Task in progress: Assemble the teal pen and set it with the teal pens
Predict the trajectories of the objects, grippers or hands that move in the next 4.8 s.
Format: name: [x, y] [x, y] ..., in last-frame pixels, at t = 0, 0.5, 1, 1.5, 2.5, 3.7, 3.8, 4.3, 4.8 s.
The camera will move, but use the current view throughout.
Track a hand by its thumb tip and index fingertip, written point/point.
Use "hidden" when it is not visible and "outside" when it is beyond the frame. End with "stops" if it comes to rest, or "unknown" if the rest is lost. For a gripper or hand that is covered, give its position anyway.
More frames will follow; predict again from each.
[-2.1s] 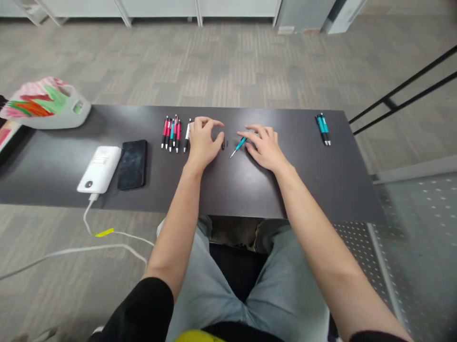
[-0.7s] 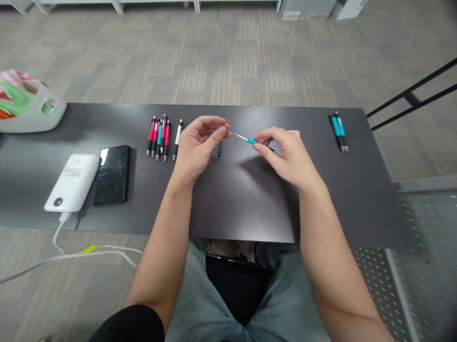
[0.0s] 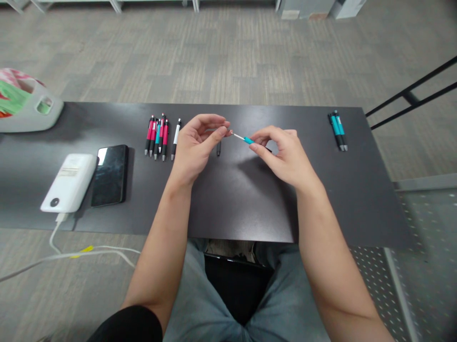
black pen grip: [218, 149] [218, 149] [218, 149] [218, 149] [212, 121] [227, 130] [230, 132] [236, 134] [237, 135]
left hand: [232, 130]/[223, 121] [232, 130]/[224, 123] [238, 135]/[229, 125] [227, 152]/[219, 132] [214, 118]/[204, 112] [229, 128]/[211, 125] [234, 131]/[214, 127] [237, 126]/[221, 130] [241, 129]/[223, 131]

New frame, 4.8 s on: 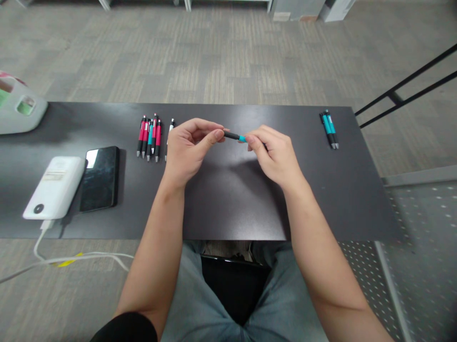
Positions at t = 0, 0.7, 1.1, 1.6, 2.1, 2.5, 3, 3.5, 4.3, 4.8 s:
teal pen barrel: [246, 140] [245, 142] [251, 144] [253, 142] [252, 142] [253, 142] [257, 140] [251, 143] [251, 141] [252, 146]
silver pen tip: [206, 148] [206, 148] [206, 148] [206, 148] [206, 148] [206, 148] [206, 148] [212, 134] [220, 136] [222, 139]
left hand: [234, 129]/[217, 130] [239, 132]/[219, 130] [240, 134]/[226, 140] [238, 133]/[227, 141] [235, 128]/[219, 147] [239, 131]/[221, 146] [210, 139]/[200, 132] [219, 133]/[210, 136] [229, 137]/[219, 137] [232, 137]/[220, 139]
right hand: [242, 137]/[240, 146] [237, 140]/[241, 149] [235, 144]/[240, 144] [238, 141]/[240, 143] [238, 143]/[239, 144] [239, 140]/[241, 145] [240, 141]/[245, 140] [240, 146]/[240, 144] stops

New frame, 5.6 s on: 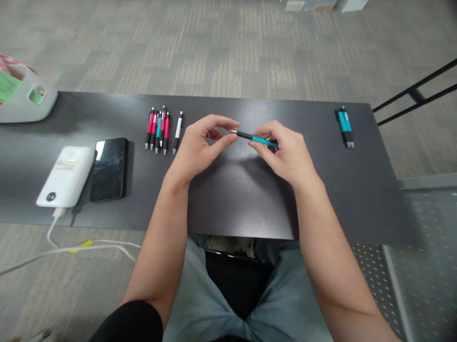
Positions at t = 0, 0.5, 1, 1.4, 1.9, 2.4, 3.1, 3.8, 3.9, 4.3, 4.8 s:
teal pen barrel: [264, 142] [263, 141] [263, 141] [262, 142] [259, 144] [256, 134] [333, 109] [335, 117] [334, 118] [330, 119] [338, 118]
black pen grip: [245, 135] [245, 136] [244, 137] [243, 137] [244, 141] [234, 137] [331, 130] hidden hidden hidden hidden
left hand: [249, 133]/[234, 131] [245, 127]/[231, 129] [247, 128]/[230, 139] [240, 125]/[230, 141] [245, 132]/[235, 148] [236, 137]/[234, 137] [242, 148]/[239, 145] [249, 152]/[246, 152] stops
right hand: [252, 143]/[252, 141] [251, 143]/[251, 143] [250, 141]/[250, 144] [249, 142]/[249, 146] [245, 146]/[245, 148] [252, 137]/[260, 129] [329, 120]/[325, 119] [335, 126]/[335, 128] [335, 127]/[335, 129] [335, 126]/[334, 129] [338, 128]/[336, 130]

